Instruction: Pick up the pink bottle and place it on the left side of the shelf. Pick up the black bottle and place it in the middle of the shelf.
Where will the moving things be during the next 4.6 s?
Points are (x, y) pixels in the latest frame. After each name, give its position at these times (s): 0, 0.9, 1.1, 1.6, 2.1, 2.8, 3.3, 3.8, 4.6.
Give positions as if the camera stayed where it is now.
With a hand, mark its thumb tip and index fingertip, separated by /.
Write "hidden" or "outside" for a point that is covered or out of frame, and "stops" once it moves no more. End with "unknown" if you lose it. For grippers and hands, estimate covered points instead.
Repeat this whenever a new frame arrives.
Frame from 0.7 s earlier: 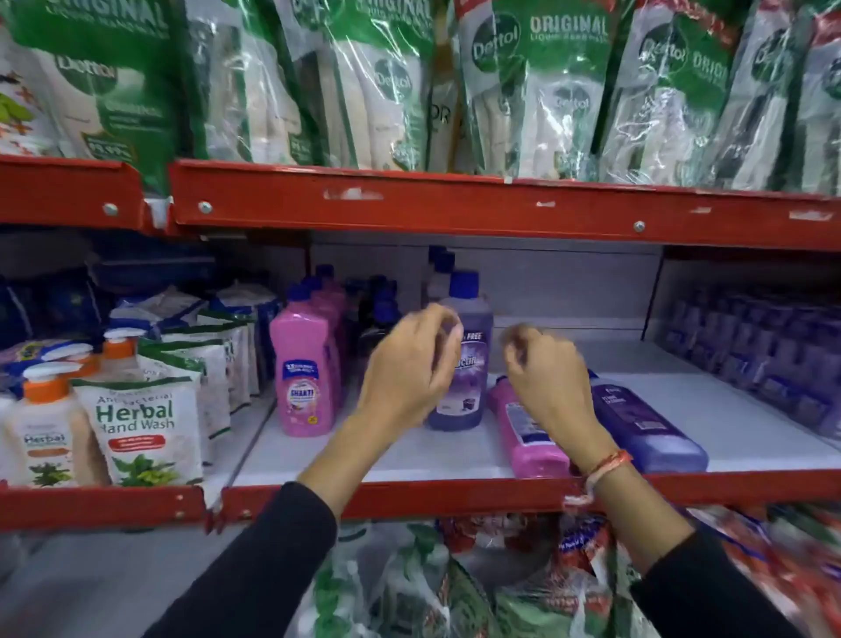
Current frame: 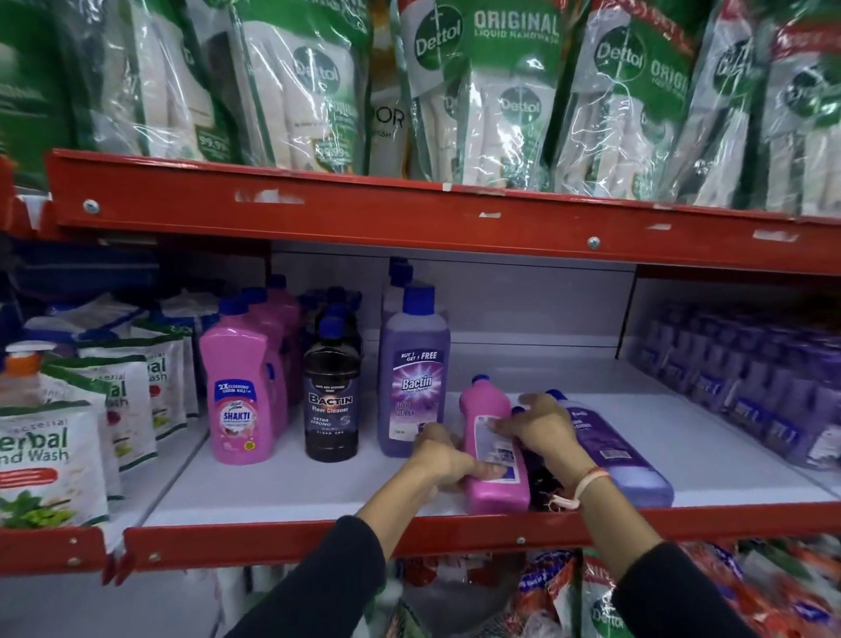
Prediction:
pink Shakti bottle: (494, 449) (222, 420) (212, 418) stops
black Bactin bottle: (540, 476) (540, 476) (540, 476) (540, 476) (540, 476) (540, 476) (522, 446) (348, 418) (328, 428)
left hand: (505, 475)/(475, 452) (227, 495)/(203, 423) (231, 487)/(195, 429) (204, 474)/(178, 425) (211, 461)/(159, 398) (523, 454)/(504, 461) (530, 453)/(504, 430) (343, 456)/(323, 391) (339, 468)/(301, 407)
right hand: (486, 422)/(511, 416) (214, 415)/(262, 347) (203, 414)/(253, 359) (198, 438)/(224, 411) (235, 459)/(258, 413) (548, 429)/(548, 419) (511, 435)/(526, 395) (341, 424)/(374, 349) (319, 433)/(330, 408)

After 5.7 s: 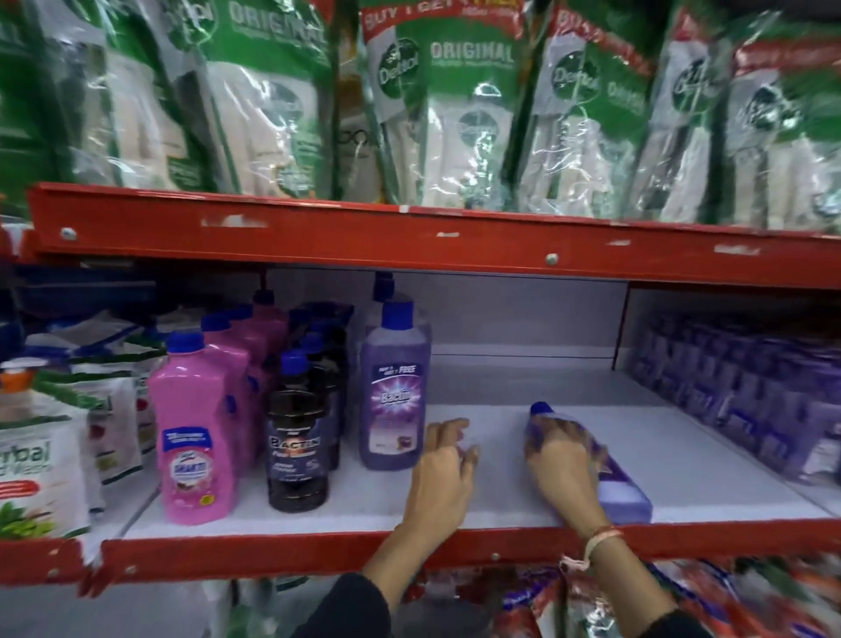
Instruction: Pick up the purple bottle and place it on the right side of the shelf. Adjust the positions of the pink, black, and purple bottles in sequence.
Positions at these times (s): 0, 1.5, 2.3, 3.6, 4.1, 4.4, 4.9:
black Bactin bottle: (297, 435) (297, 435) (297, 435) (297, 435) (297, 434) (289, 457) (286, 459)
purple Bactin bottle: (594, 466) (413, 422) (398, 410) stops
left hand: (475, 445)/(470, 419) (389, 455)/(389, 453) (380, 473)/(366, 406) (116, 490)/(94, 428) (273, 455)/(250, 394) (266, 480)/(241, 424) (312, 536)/(311, 481)
right hand: (535, 441)/(540, 425) (390, 441)/(418, 408) (398, 446)/(431, 395) (190, 480)/(213, 414) (294, 455)/(316, 388) (292, 484)/(314, 413) (398, 459)/(415, 417)

